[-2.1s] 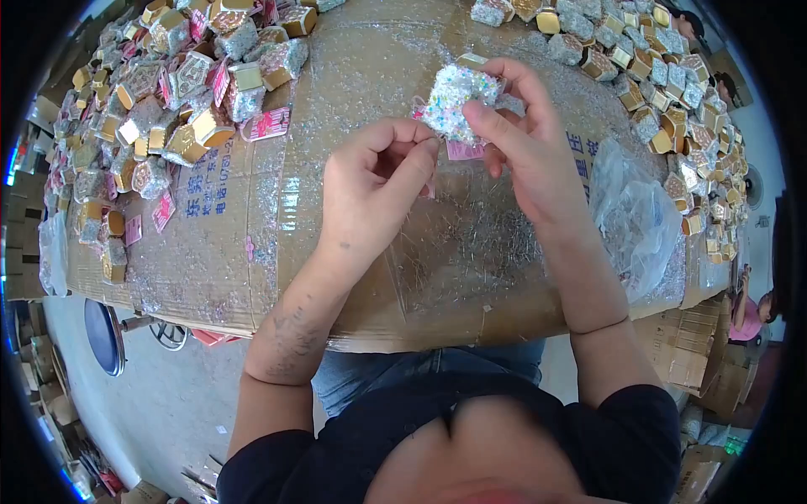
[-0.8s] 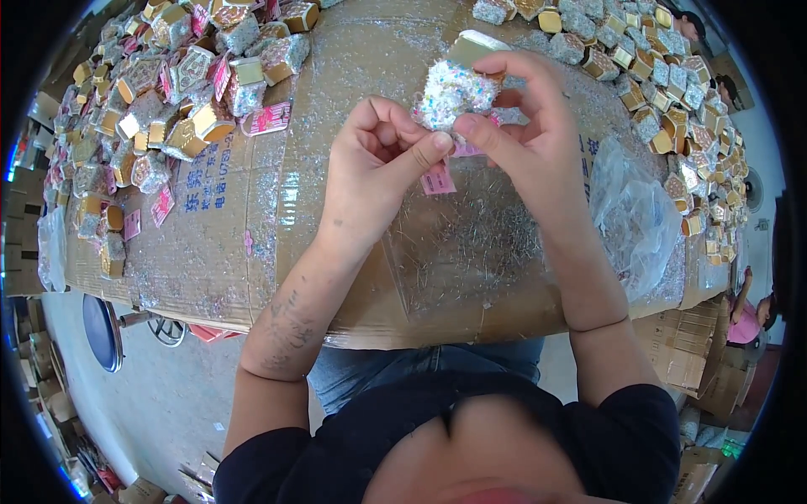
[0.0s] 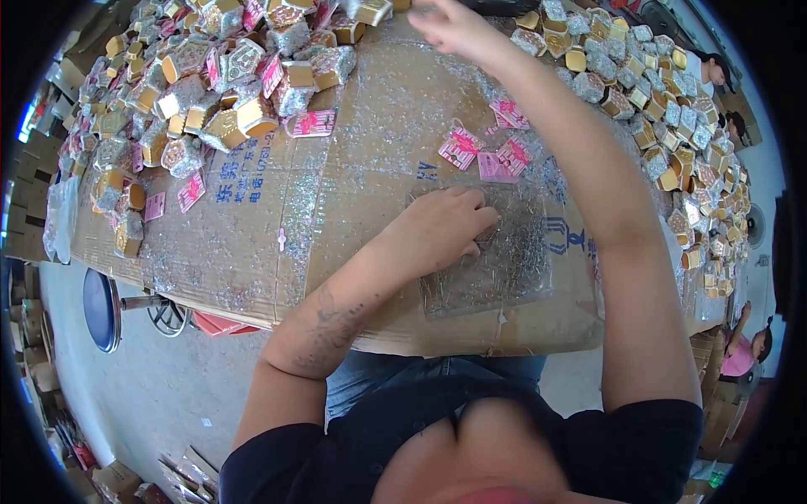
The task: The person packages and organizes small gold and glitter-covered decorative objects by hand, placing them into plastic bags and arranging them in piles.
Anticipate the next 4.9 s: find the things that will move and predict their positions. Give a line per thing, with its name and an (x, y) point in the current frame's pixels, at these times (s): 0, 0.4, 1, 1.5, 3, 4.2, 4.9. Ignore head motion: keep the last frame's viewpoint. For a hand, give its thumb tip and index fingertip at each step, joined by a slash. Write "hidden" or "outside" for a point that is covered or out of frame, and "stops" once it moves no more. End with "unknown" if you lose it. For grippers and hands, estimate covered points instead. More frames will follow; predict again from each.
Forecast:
glittery gold house ornament: (368, 9) (381, 47) stops
pink paper tag: (393, 87) (360, 50) stops
pink paper tag: (508, 113) (505, 128) hidden hidden (482, 159) (464, 174) (459, 141)
left hand: (473, 248)/(486, 224) (477, 244)/(480, 232) (479, 212)/(483, 196) (481, 180)/(474, 152) (467, 149)/(426, 95) (445, 131)/(442, 116) (428, 120)/(423, 116)
right hand: (406, 15)/(413, 6) (493, 132)/(499, 114) (509, 208)/(504, 194) (500, 184)/(495, 172) (462, 119)/(456, 122) (456, 127)/(452, 132) (561, 64)/(578, 50)

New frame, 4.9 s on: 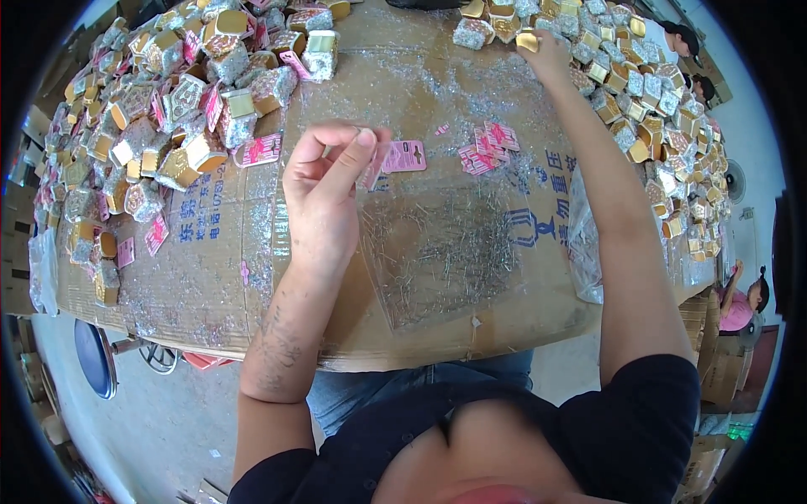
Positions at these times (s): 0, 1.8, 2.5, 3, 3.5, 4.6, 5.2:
glittery gold house ornament: (528, 42) (410, 124) (410, 125) (424, 118) (431, 113) (439, 124) (446, 115)
pink paper tag: (375, 166) (410, 216) (408, 221) (407, 219) (409, 218) hidden (387, 165)
left hand: (362, 136)/(357, 132) (418, 165)/(424, 159) (423, 169)/(422, 170) (423, 171)/(423, 171) (423, 164)/(428, 162) (422, 163)/(397, 151) (428, 165)/(400, 129)
right hand: (514, 49)/(529, 32) (459, 145)/(418, 104) (451, 137)/(414, 114) (463, 140)/(414, 127) (469, 143)/(423, 118) (462, 152)/(420, 119) (464, 150)/(432, 116)

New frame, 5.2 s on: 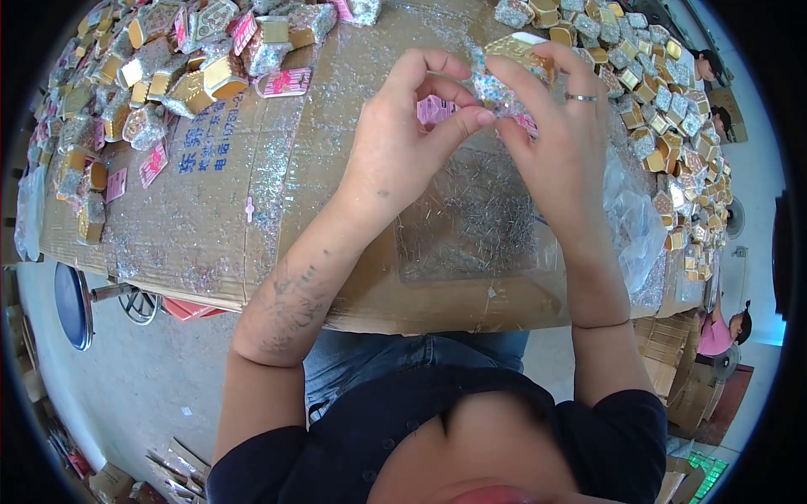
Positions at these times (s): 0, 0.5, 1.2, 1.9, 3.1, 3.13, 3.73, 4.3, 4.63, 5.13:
glittery gold house ornament: (512, 73) (458, 40) (273, 38) stops
pink paper tag: (435, 111) (470, 83) (257, 48) stops
pink paper tag: hidden (447, 113) (447, 113) (447, 113) (447, 113) (447, 113) (447, 113) (442, 114) (430, 109) (433, 93)
left hand: (478, 119)/(456, 78) (459, 86)/(440, 87) (344, 42)/(397, 54) (352, 45)/(403, 64) (421, 69)/(406, 98) (418, 67)/(406, 96) (410, 63)/(405, 78) (421, 71)/(411, 99) (404, 60)/(396, 83) (412, 59)/(410, 57)
right hand: (514, 114)/(495, 71) (464, 59)/(451, 24) (461, 206)/(464, 189) (478, 129)/(477, 126) (440, 94)/(444, 89) (438, 95)/(441, 90) (450, 87)/(458, 81) (441, 94)/(450, 90) (429, 96)/(434, 97) (445, 57)/(435, 60)

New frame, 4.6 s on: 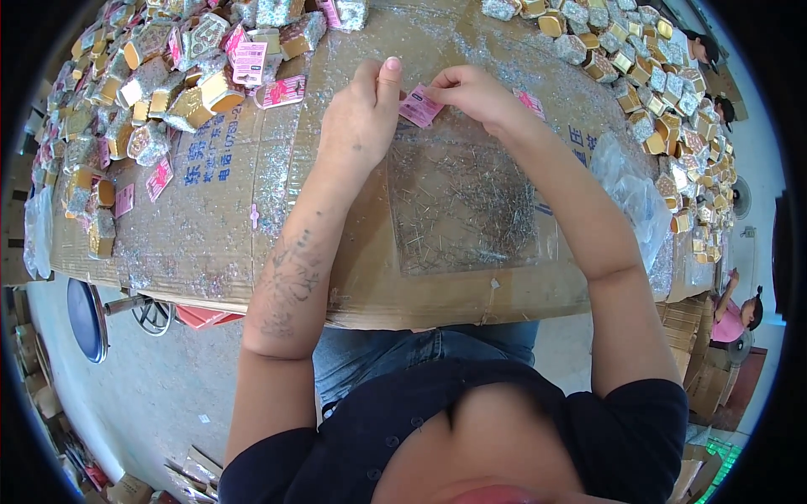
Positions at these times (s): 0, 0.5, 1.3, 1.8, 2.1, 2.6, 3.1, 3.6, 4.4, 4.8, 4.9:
glittery gold house ornament: (501, 8) (501, 8) (501, 8) (501, 8) (501, 8) (501, 8) (501, 8) (501, 8) (479, 23) (507, 99) (505, 105)
pink paper tag: (420, 107) (409, 95) (428, 108) (431, 151) (437, 154) (428, 138) (437, 152) (422, 138) (423, 136) (451, 160) (444, 160)
left hand: (392, 61)/(388, 85) (399, 61)/(399, 58) (407, 66)/(419, 59) (435, 103)/(445, 99) (447, 113)/(455, 108) (436, 89)/(440, 84) (429, 86)/(444, 88) (410, 80)/(420, 78) (415, 79)/(420, 75) (462, 124)/(459, 119) (474, 148)/(474, 137)
right hand: (422, 94)/(428, 96) (432, 56)/(424, 59) (443, 61)/(431, 56) (464, 109)/(432, 86) (455, 98)/(459, 102) (438, 67)/(450, 79) (440, 72)/(449, 84) (436, 30)/(435, 34) (499, 18)/(484, 11) (503, 135)/(512, 89) (500, 146)/(511, 98)

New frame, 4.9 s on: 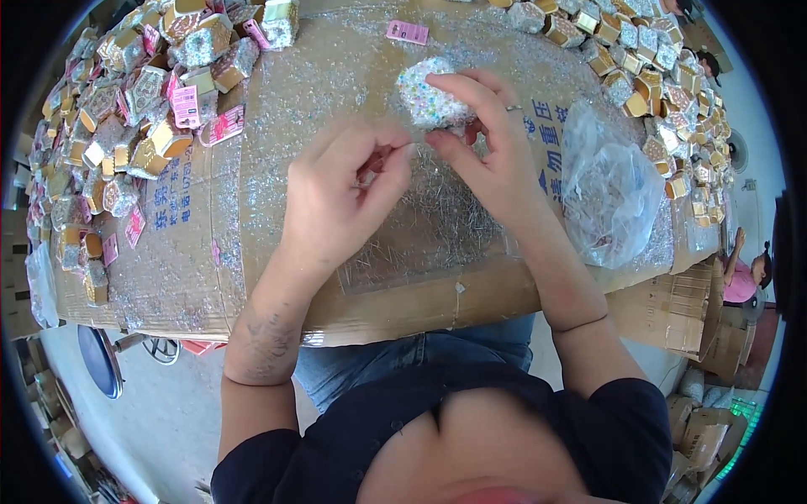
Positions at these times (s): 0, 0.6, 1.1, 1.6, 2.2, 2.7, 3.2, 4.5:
glittery gold house ornament: (435, 93) (429, 113) (440, 117) (441, 118) (439, 113) (250, 73) (262, 59) (262, 59)
pink paper tag: (371, 170) hidden hidden hidden hidden (289, 125) (300, 55) (300, 55)
left hand: (398, 151)/(395, 140) (396, 161)/(399, 147) (395, 161)/(400, 145) (399, 163)/(403, 147) (419, 165)/(388, 115) (230, 85)/(255, 71) (250, 77)/(241, 66) (309, 88)/(323, 87)
right hand: (436, 140)/(433, 86) (435, 161)/(420, 106) (436, 163)/(418, 114) (438, 166)/(418, 113) (441, 160)/(410, 127) (437, 217)/(425, 181) (438, 203)/(438, 193) (463, 84)/(458, 80)

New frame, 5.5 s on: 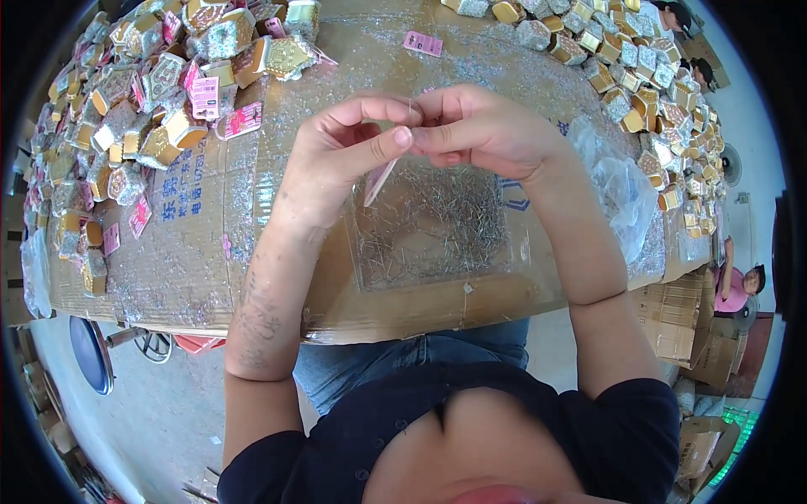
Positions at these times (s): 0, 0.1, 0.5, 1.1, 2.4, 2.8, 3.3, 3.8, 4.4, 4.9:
glittery gold house ornament: (465, 5) (465, 5) (465, 5) (459, 8) (410, 114) (382, 120) stops
pink paper tag: (381, 180) (376, 180) (360, 161) hidden hidden hidden (395, 198) (377, 182) (353, 160) (352, 166)
left hand: (407, 136)/(412, 115) (402, 132)/(408, 115) (372, 111)/(373, 104) (373, 104)/(369, 98) (391, 117)/(366, 67) (414, 152)/(386, 56) (418, 173)/(396, 75) (409, 140)/(382, 54) (375, 94)/(379, 81) (372, 96)/(384, 96)
right hand: (412, 137)/(392, 138) (410, 136)/(388, 137) (411, 88)/(397, 86) (453, 19)/(465, 9) (424, 135)/(409, 81) (440, 172)/(393, 132) (445, 183)/(413, 151) (426, 134)/(431, 116) (398, 87)/(398, 79) (396, 89)/(389, 80)

